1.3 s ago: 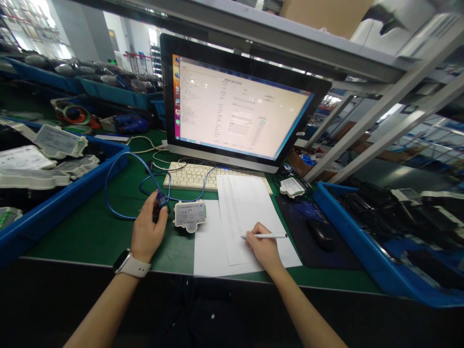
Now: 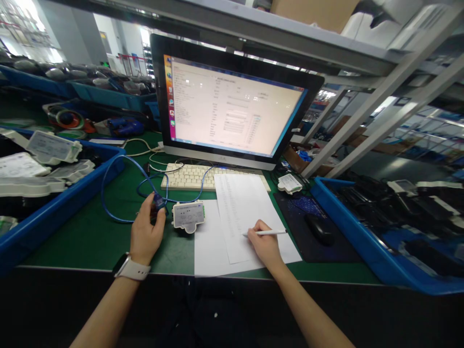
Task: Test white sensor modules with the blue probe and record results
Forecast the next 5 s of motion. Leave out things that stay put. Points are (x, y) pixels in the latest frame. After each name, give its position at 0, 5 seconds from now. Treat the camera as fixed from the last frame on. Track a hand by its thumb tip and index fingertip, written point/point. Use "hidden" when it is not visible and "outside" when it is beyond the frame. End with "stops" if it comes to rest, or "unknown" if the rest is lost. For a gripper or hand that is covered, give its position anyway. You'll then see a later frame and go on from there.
blue probe with cable: (156, 204) (165, 210)
white pen: (265, 233) (283, 234)
left hand: (163, 210)/(155, 193) (191, 250)/(189, 230)
right hand: (251, 231)/(256, 238) (329, 199)/(314, 196)

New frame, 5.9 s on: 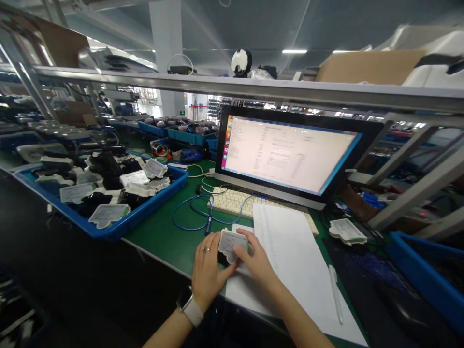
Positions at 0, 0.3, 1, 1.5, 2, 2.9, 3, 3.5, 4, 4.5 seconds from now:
left hand: (233, 258)/(221, 234) (233, 251)/(222, 230) (230, 252)/(220, 231) (217, 244)/(219, 243) (210, 243)/(210, 243) (230, 254)/(222, 232) (230, 254)/(221, 232) (229, 254)/(221, 232) (228, 255)/(221, 232) (232, 259)/(222, 233)

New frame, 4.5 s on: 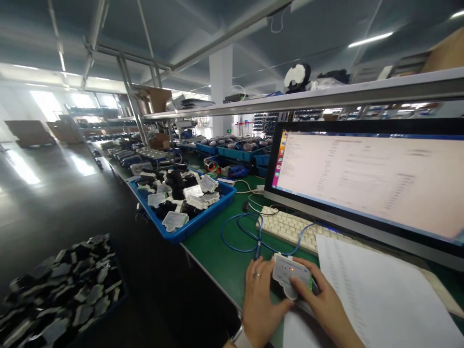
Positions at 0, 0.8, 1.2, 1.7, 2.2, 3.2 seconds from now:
blue probe with cable: (258, 249) (258, 249) (258, 249) (258, 249) (261, 242) (287, 258)
left hand: (289, 300)/(275, 263) (284, 293)/(273, 262) (284, 292)/(273, 261) (257, 260)/(257, 246) (259, 248)/(259, 243) (283, 262)/(280, 253)
right hand: (293, 275)/(292, 262) (293, 276)/(292, 260) (293, 277)/(292, 260) (300, 274)/(293, 260) (305, 271)/(293, 258) outside

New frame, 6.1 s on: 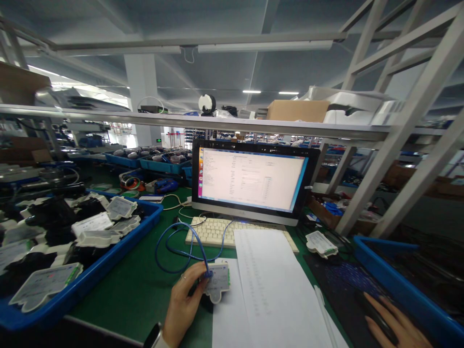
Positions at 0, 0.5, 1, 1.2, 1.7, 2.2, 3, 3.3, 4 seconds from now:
blue probe with cable: (207, 275) (183, 261) (194, 275) stops
white pen: (325, 315) (325, 315) (318, 304) (294, 321) (282, 318) (283, 313) (278, 317) stops
left hand: (204, 280)/(208, 271) (190, 269)/(184, 258) (201, 296)/(202, 279) outside outside outside outside stops

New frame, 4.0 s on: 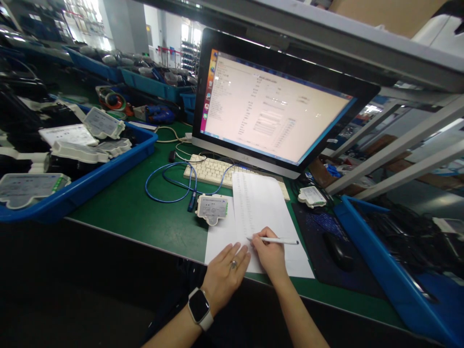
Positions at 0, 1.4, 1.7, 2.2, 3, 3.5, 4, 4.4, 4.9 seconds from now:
white pen: (273, 240) (275, 251) (276, 251) (275, 251) (282, 234) (277, 236) stops
left hand: (241, 264)/(251, 255) (255, 263)/(257, 258) (260, 265)/(262, 259) (260, 265)/(261, 259) (256, 269)/(263, 260) stops
right hand: (255, 236)/(257, 244) (265, 248)/(261, 236) (265, 249)/(261, 236) (265, 248)/(261, 236) (264, 226)/(259, 227) (259, 231)/(265, 240) stops

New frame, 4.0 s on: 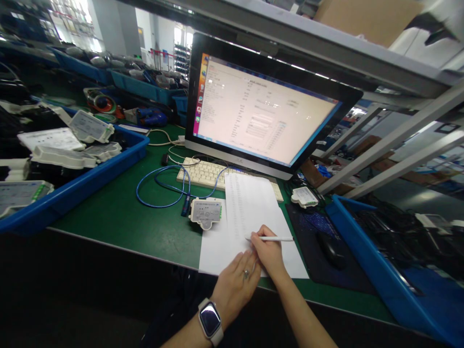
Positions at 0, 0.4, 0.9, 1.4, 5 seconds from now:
right hand: (253, 234)/(259, 244) (254, 235)/(261, 243) (255, 234)/(260, 243) (256, 233)/(261, 243) (452, 258)/(453, 254)

